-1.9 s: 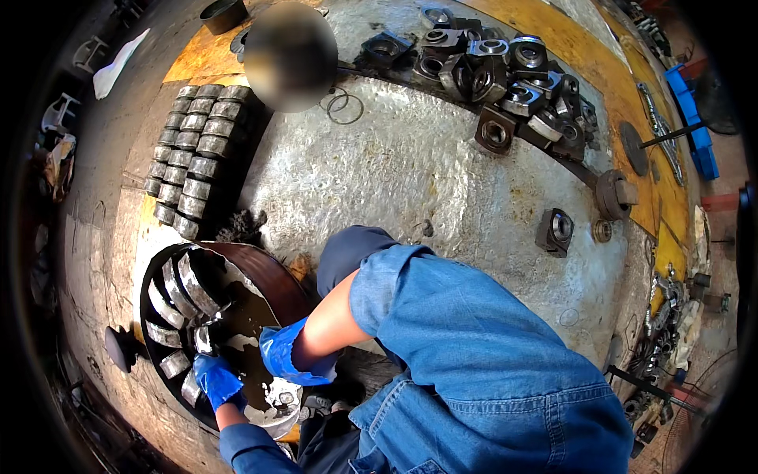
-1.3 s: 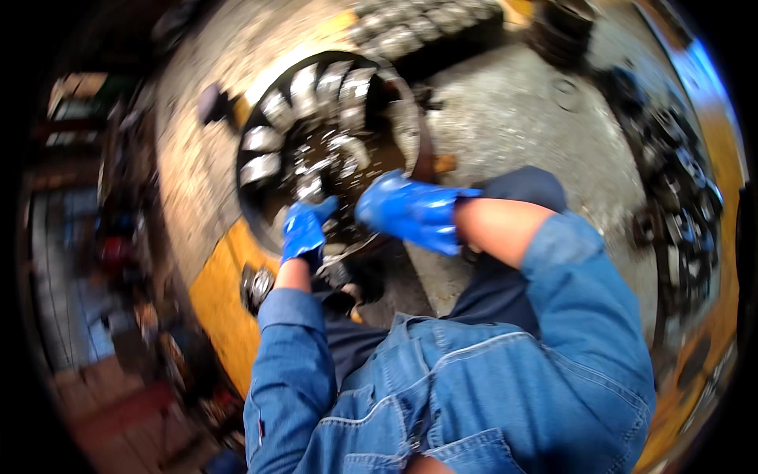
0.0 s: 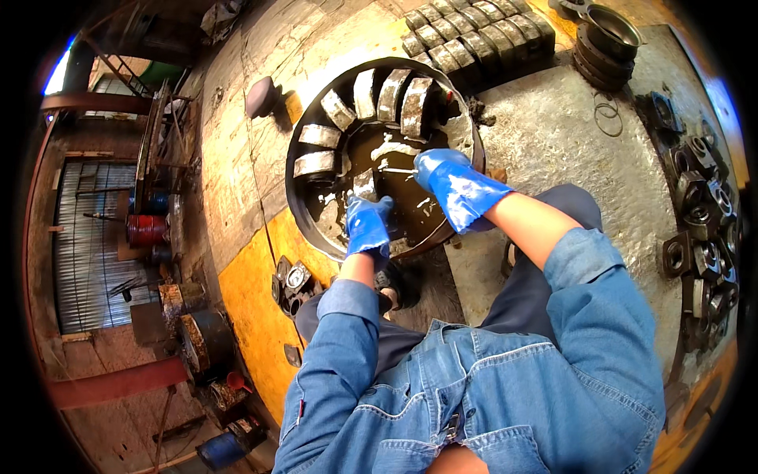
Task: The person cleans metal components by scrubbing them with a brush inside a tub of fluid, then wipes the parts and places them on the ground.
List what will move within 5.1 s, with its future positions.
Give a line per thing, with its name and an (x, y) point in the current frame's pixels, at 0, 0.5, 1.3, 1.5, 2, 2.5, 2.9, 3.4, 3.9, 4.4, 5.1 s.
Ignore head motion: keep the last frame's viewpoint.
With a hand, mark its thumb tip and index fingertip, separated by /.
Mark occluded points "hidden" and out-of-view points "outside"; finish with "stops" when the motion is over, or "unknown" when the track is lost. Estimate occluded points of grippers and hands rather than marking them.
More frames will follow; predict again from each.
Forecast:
square metal bearing housing: (365, 188) (370, 190) (362, 200) (360, 196) (360, 201) (357, 200) (356, 200) (357, 199) (355, 200) (358, 197) (352, 196)
thin metal pick: (399, 171) (397, 190) (396, 198) (405, 199) (397, 203) (399, 204) (396, 204) (396, 216) (395, 222) (407, 220) hidden
left hand: (387, 200)/(361, 204) (388, 207)/(364, 208) (367, 215)/(352, 212) (367, 215)/(353, 211) (364, 220)/(350, 215) (360, 206)/(353, 212) (351, 202)/(349, 214) (351, 203)/(349, 214) (350, 202)/(349, 216) (352, 202)/(350, 214) (349, 198)/(354, 209)
right hand: (424, 177)/(428, 176) (424, 199)/(424, 194) (414, 197)/(420, 196) (419, 198)/(428, 197) (417, 204)/(422, 201) (424, 210)/(429, 208) (426, 213)/(429, 210) (424, 222)/(425, 219) (423, 224)/(423, 222) (432, 229)/(433, 223) (482, 172)/(490, 169)

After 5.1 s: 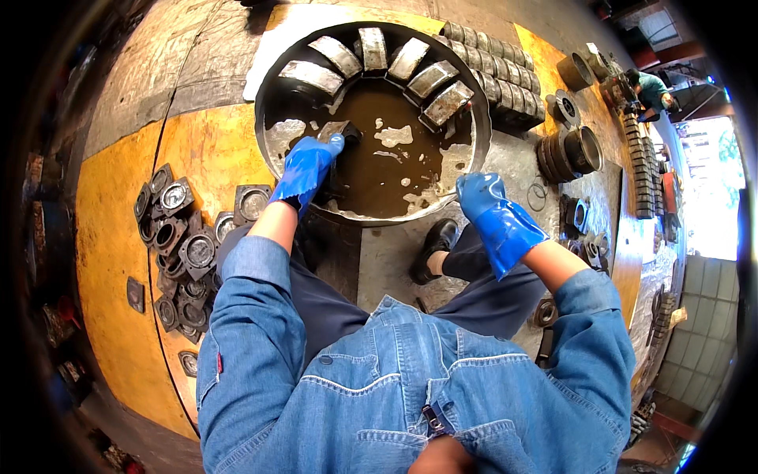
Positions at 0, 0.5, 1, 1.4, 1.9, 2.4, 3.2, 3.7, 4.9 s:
square metal bearing housing: (339, 135) (334, 136) (329, 146) (325, 146) (323, 149) (321, 151) (329, 148) (321, 147) (317, 151)
brush with red-tipped handle: (464, 110) (464, 110) (459, 124) (455, 134) (382, 139) (355, 129) (384, 138) (349, 131) (350, 144)
left hand: (343, 136)/(324, 149) (329, 136)/(317, 150) (322, 146)/(308, 155) (321, 145)/(311, 159) (303, 146)/(306, 132) (294, 157)/(300, 129) (298, 155)/(304, 131) (303, 146)/(305, 133) (299, 150)/(306, 130)
right hand: (462, 185)/(466, 186) (449, 157)/(456, 149) (446, 119)/(442, 127) (438, 135)/(432, 143) (390, 137)/(378, 135) (355, 130)/(350, 128) (387, 133)/(383, 137) (356, 125)/(352, 128) (367, 135)/(353, 135)

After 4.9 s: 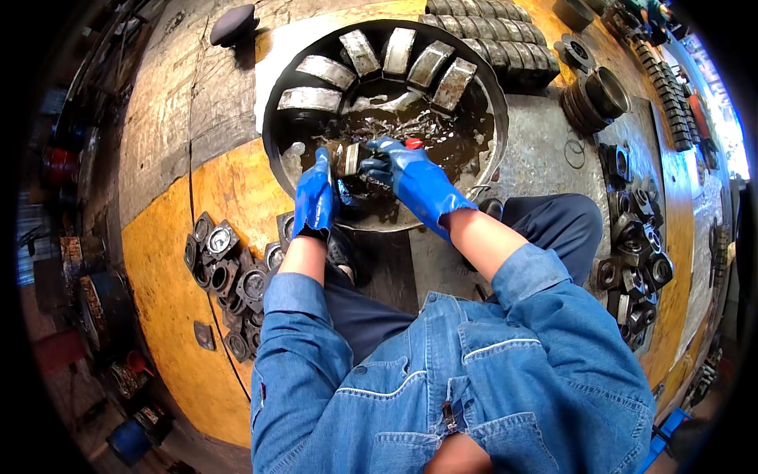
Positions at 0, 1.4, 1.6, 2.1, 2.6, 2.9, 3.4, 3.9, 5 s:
square metal bearing housing: (340, 168) (345, 161) (344, 157) (342, 173) (329, 177) (332, 180) (343, 165) (340, 174) (323, 194)
brush with red-tipped handle: (368, 155) (399, 148) (407, 165) (371, 168) (353, 149) (337, 174) (358, 195) (359, 158) (319, 172)
left hand: (322, 173)/(323, 151) (341, 153)/(335, 161) (338, 152)/(326, 161) (319, 166)/(312, 161) (306, 189)/(306, 162) (312, 182)/(317, 158) (327, 151)/(337, 160) (320, 156)/(330, 163) (307, 187)/(315, 163)
right hand: (383, 141)/(370, 144) (392, 143)/(394, 151) (391, 164)/(393, 172) (378, 172)/(382, 156) (354, 163)/(348, 157) (363, 172)/(363, 169) (353, 191)/(356, 185) (354, 169)/(354, 171) (348, 163)/(350, 160)

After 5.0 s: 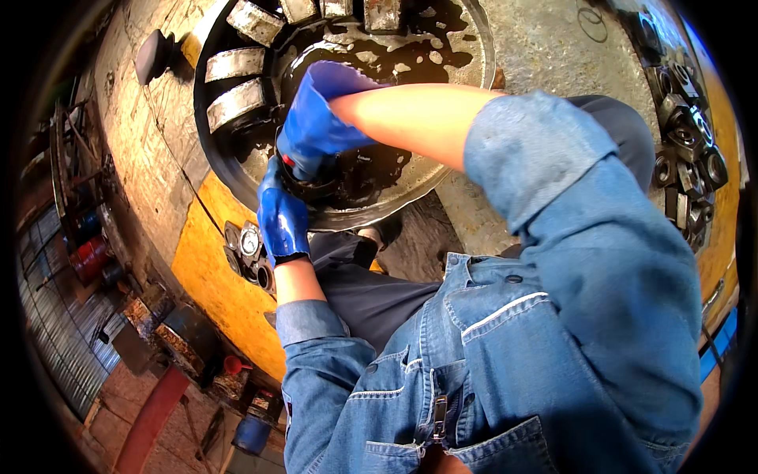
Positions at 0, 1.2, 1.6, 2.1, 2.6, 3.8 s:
square metal bearing housing: (306, 180) (309, 154) (310, 154) (307, 155) (306, 150) (319, 158)
brush with red-tipped handle: (289, 162) (326, 142) (328, 135) (319, 142) (310, 149) (315, 117)
left hand: (286, 182)/(282, 154) (295, 174)/(289, 145) (292, 177)/(284, 148) (293, 173)/(288, 148) (288, 151)/(294, 144) (293, 161)/(293, 145)
right hand: (315, 137)/(317, 130) (330, 139)/(321, 128) (334, 147)/(317, 139) (345, 158)/(340, 151) (329, 166)/(334, 157) (323, 137)/(315, 130)

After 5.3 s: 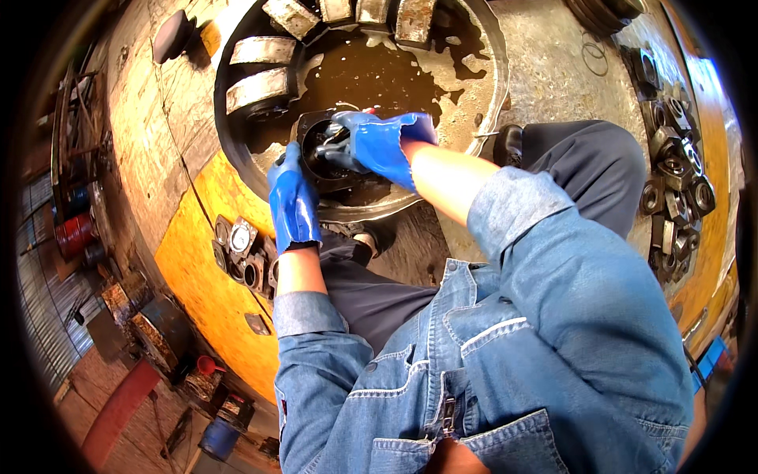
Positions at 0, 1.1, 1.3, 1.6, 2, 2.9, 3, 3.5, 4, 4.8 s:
square metal bearing housing: (324, 148) (315, 144) (317, 148) (322, 151) (326, 148) (314, 139) (315, 139) (322, 128) (321, 127) (319, 133)
brush with red-tipped handle: (338, 133) (362, 173) (342, 179) (336, 122) (341, 134) (345, 176) (328, 167) (358, 172) (337, 136) (329, 131)
left hand: (293, 142)/(307, 145) (294, 142)/(311, 141) (293, 141)/(313, 143) (293, 139)/(310, 143) (291, 143)/(304, 147) (299, 139)/(312, 144) (299, 140)/(312, 146) (307, 134)/(319, 145) (315, 132)/(322, 137) (320, 133)/(327, 134)
right hand: (334, 133)/(327, 129) (336, 169)/(340, 161) (343, 168)/(343, 158) (331, 146)/(332, 143) (336, 131)/(332, 123) (329, 165)/(337, 155) (333, 160)/(332, 155) (349, 167)/(340, 159) (348, 146)/(348, 135) (342, 149)/(348, 138)

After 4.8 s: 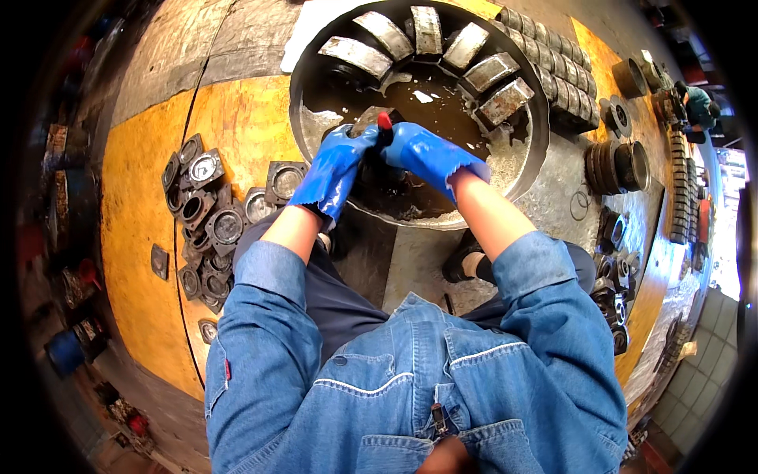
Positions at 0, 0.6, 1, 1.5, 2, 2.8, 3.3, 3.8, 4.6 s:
square metal bearing housing: (373, 128) (388, 123) (391, 125) (386, 124) (386, 124) (388, 122) (392, 123) (395, 126) (416, 141)
brush with red-tipped handle: (384, 133) (419, 135) (419, 138) (410, 150) (420, 147) (411, 156) (428, 146) (448, 140) (477, 137)
left hand: (379, 128)/(374, 133) (390, 134)/(370, 130) (391, 135)/(374, 132) (396, 135)/(374, 131) (396, 135)/(377, 128) (393, 135)/(378, 130) (393, 139)/(377, 133) (401, 149)/(369, 133) (393, 162)/(394, 131)
right hand: (385, 153)/(390, 149) (409, 149)/(410, 139) (401, 158)/(406, 157) (412, 152)/(403, 135) (409, 161)/(413, 155) (410, 153)/(400, 135) (409, 159)/(413, 157) (441, 134)/(436, 139) (476, 131)/(470, 128)

